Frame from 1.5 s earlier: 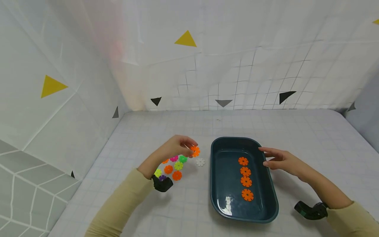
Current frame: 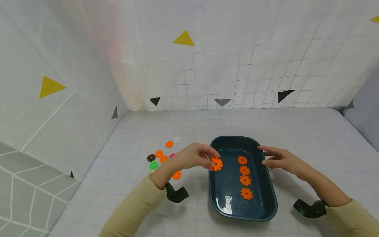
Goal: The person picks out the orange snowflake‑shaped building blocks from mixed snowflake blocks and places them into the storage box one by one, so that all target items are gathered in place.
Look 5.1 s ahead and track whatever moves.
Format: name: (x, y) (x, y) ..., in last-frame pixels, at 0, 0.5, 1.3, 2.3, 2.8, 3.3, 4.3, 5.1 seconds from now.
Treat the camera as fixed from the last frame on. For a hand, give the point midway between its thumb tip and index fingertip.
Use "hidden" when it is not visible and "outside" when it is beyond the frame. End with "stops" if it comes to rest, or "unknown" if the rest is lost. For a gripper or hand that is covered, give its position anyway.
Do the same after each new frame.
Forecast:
orange snowflake block: (217, 164) (226, 169) (242, 175) (250, 189) (250, 197) (250, 205) (251, 208) (251, 208)
left hand: (220, 162) (230, 168) (246, 174) (255, 188) (254, 196) (253, 202) (255, 201) (242, 156)

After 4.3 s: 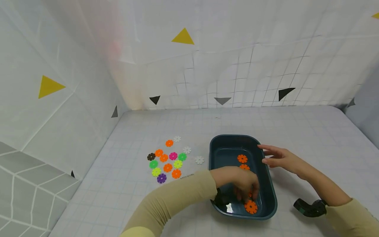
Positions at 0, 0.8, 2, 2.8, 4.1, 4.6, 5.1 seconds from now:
orange snowflake block: (169, 143) (169, 143) (169, 143) (169, 142) (168, 141) (167, 137) (172, 132)
left hand: (254, 200) (241, 155) (179, 132) (174, 141) (173, 140) (172, 136) (177, 132)

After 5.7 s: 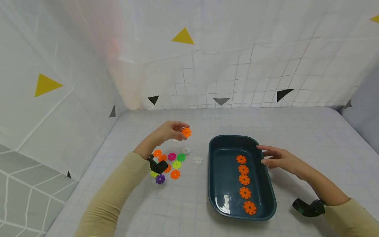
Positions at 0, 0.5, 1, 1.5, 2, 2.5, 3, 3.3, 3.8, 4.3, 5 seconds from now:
orange snowflake block: (187, 132) (197, 133) (208, 137) (224, 141) (231, 144) (236, 146) (239, 153) (235, 157) (230, 159) stops
left hand: (191, 132) (202, 134) (214, 137) (230, 141) (236, 144) (241, 147) (244, 152) (241, 156) (235, 157) stops

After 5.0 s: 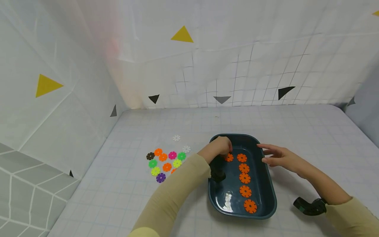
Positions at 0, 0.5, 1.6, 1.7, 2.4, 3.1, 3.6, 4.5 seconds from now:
left hand: (234, 154) (234, 148) (189, 142) (185, 143) (167, 148) (163, 153) (163, 153) (166, 148)

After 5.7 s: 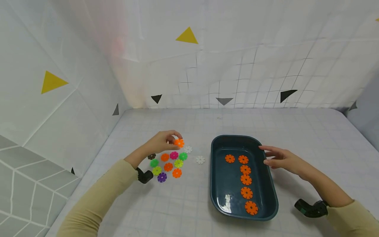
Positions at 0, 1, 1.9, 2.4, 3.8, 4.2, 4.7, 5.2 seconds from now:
orange snowflake block: (179, 143) (204, 151) (228, 149) (238, 151) (234, 167) (233, 168) stops
left hand: (185, 144) (209, 153) (234, 150) (244, 152) (241, 167) (238, 168) stops

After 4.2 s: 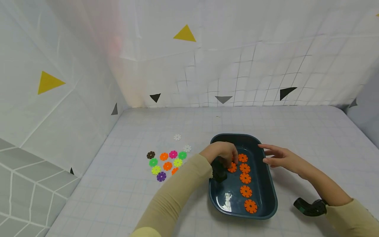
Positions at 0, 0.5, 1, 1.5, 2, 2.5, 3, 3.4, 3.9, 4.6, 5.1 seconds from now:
left hand: (238, 166) (237, 166) (235, 166) (234, 164) (235, 162) (238, 161) (232, 151) (214, 144) (188, 147) (170, 156) (168, 158)

